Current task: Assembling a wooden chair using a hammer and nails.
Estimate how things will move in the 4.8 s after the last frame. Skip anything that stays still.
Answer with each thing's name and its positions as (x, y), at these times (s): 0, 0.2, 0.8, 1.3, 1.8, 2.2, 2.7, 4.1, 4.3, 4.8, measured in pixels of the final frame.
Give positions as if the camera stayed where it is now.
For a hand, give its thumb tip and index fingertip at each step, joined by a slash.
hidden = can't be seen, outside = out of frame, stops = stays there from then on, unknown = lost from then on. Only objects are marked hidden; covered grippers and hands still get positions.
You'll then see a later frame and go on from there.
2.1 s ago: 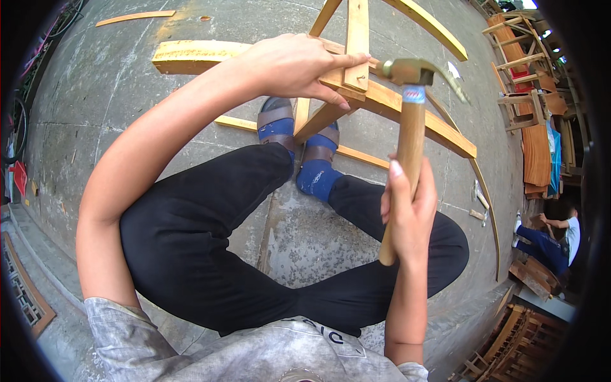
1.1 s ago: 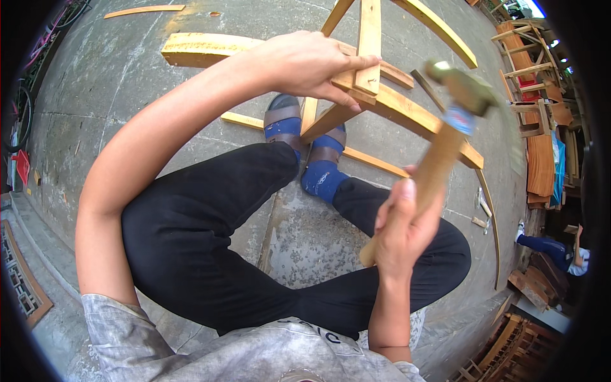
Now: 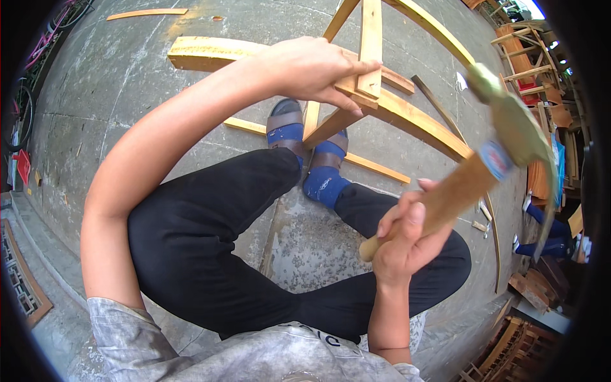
claw hammer with wooden handle: (463, 186) (392, 156) (410, 155) (434, 110) (429, 99) (425, 101) (402, 49) (375, 35) stops
wooden chair frame: (365, 89) (362, 88) (365, 93) (360, 93) (352, 86) (361, 96) (368, 92) (367, 92) (368, 93) (358, 76)
left hand: (360, 115)/(379, 62) (357, 113)/(366, 63) (360, 116)/(387, 64) (356, 113)/(384, 38) (290, 88)/(292, 85) (323, 70)/(333, 67) (338, 67)/(348, 80) (346, 64)/(356, 76) (352, 69)/(361, 82) (372, 81)/(371, 76)
right hand: (409, 200)/(422, 179) (373, 182)/(383, 173) (390, 179)/(388, 171) (412, 131)/(426, 102) (408, 124)/(427, 101) (411, 127)/(429, 112) (369, 34)/(388, 41) (364, 43)/(389, 37) (366, 41)/(393, 36) (369, 42)/(391, 32)

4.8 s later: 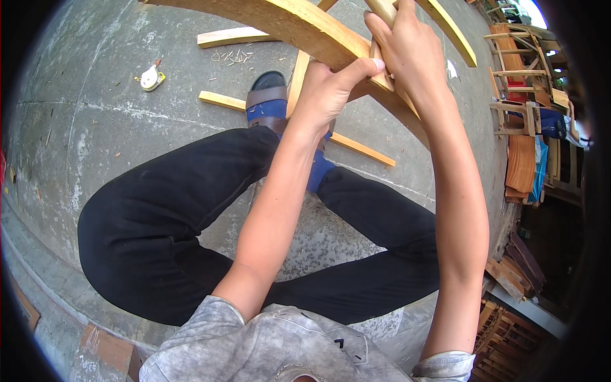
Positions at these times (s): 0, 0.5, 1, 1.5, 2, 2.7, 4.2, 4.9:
claw hammer with wooden handle: (385, 11) (490, 135) (388, 158) (406, 145) (407, 151) (463, 189) (403, 142) (469, 183)
wooden chair frame: (363, 53) (382, 80) (374, 77) (376, 78) (374, 78) (380, 78) (377, 72) (382, 75)
left hand: (385, 61)/(377, 54) (380, 65)/(374, 58) (371, 59)/(367, 49) (377, 61)/(364, 57) (373, 60)/(368, 60) (377, 63)/(369, 56) (375, 60)/(369, 54) (377, 60)/(374, 57)
right hand: (379, 17)/(403, 11) (506, 127)/(473, 108) (413, 130)/(395, 127) (433, 119)/(418, 110) (427, 135)/(413, 125) (463, 208)/(445, 172) (401, 166)/(402, 156) (455, 193)/(444, 174)

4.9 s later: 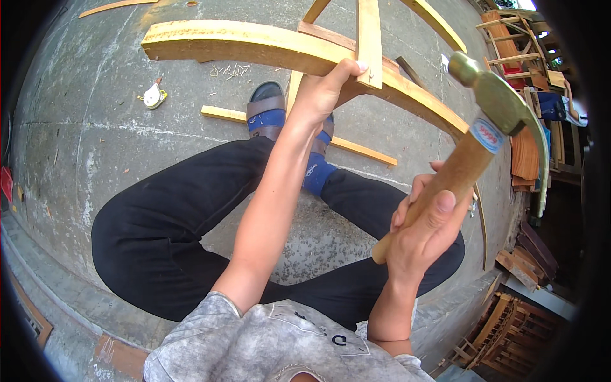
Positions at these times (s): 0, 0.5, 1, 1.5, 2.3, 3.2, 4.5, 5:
claw hammer with wooden handle: (458, 172) (403, 143) (412, 141) (430, 157) (431, 151) (434, 155) (449, 194) (414, 150)
left hand: (361, 65)/(359, 61) (359, 66)/(360, 63) (368, 64)/(364, 62) (340, 43)/(348, 46) (329, 44)/(334, 41) (345, 58)/(349, 51) (341, 54)/(352, 49) (337, 53)/(338, 46)
right hand: (443, 183)/(434, 166) (401, 157)/(405, 148) (414, 154)/(409, 154) (441, 153)/(420, 151) (442, 146)/(423, 147) (444, 150)/(425, 153) (448, 182)/(467, 169) (418, 167)/(429, 140)

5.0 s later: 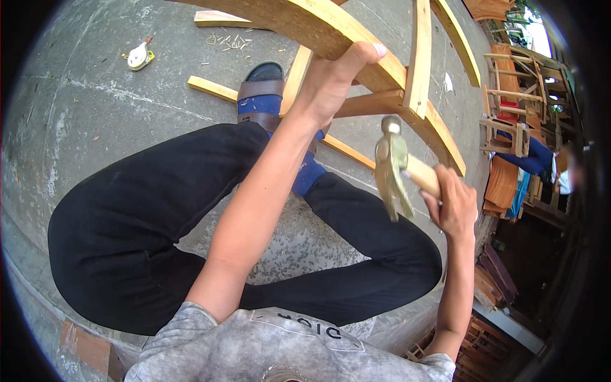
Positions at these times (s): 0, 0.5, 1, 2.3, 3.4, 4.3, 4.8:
claw hammer with wooden handle: (420, 174) (412, 204) (412, 196) hidden hidden hidden hidden
wooden chair frame: (406, 97) (409, 92) (401, 82) (354, 40) (392, 75) (375, 97) (398, 112)
left hand: (384, 55)/(376, 44) (383, 50)/(372, 36) (412, 109)/(380, 55) (311, 109)/(294, 70) (261, 103)/(253, 120) (241, 114)/(262, 111) (287, 90)/(319, 106)
right hand: (420, 192)/(438, 168) (414, 211)/(434, 191) (415, 204)/(438, 192) (356, 242)/(367, 239) (434, 61)/(440, 57) (457, 44)/(447, 53) (498, 65)/(488, 72)

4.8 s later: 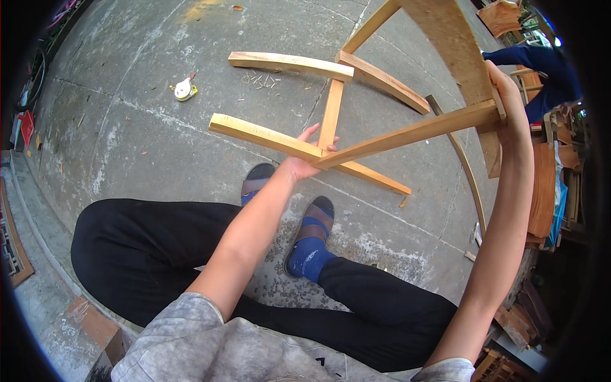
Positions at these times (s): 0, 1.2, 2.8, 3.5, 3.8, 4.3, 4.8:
wooden chair frame: (406, 136) (449, 207) (448, 216) (423, 188) (427, 172) (422, 176) (443, 142)
left hand: (312, 125)/(341, 139) (443, 109)/(444, 118) (444, 121)/(450, 142) (376, 68)/(393, 88) (380, 61)/(397, 81) (380, 61)/(396, 96) outside/(419, 19)
right hand: (485, 65)/(479, 76) (496, 259)/(495, 241) (491, 270)/(483, 253) (495, 227)/(481, 212) (499, 225)/(489, 208) (489, 245)/(483, 226) (485, 230)/(480, 210)

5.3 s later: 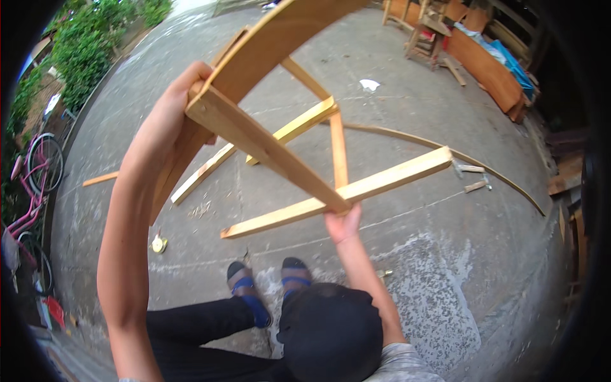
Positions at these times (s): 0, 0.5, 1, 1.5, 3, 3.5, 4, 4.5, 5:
wooden chair frame: (277, 158) (346, 155) (374, 202) (371, 191) (358, 217) (344, 213) (332, 233) (299, 226) (297, 231)
left hand: (214, 77)/(229, 86) (353, 118)/(340, 136) (388, 166)/(362, 172) (389, 197)/(368, 191) (344, 227)/(339, 212) (276, 133)/(277, 107) (260, 96)/(268, 84) (202, 106)/(208, 91) (200, 108)/(205, 96)
right hand: (361, 192)/(345, 185) (365, 218)/(356, 207) (359, 243)/(345, 242) (369, 234)/(392, 191) (368, 200)/(379, 170) (368, 200)/(384, 194) (378, 205)/(389, 197) (349, 185)/(355, 168) (360, 182)/(366, 161)

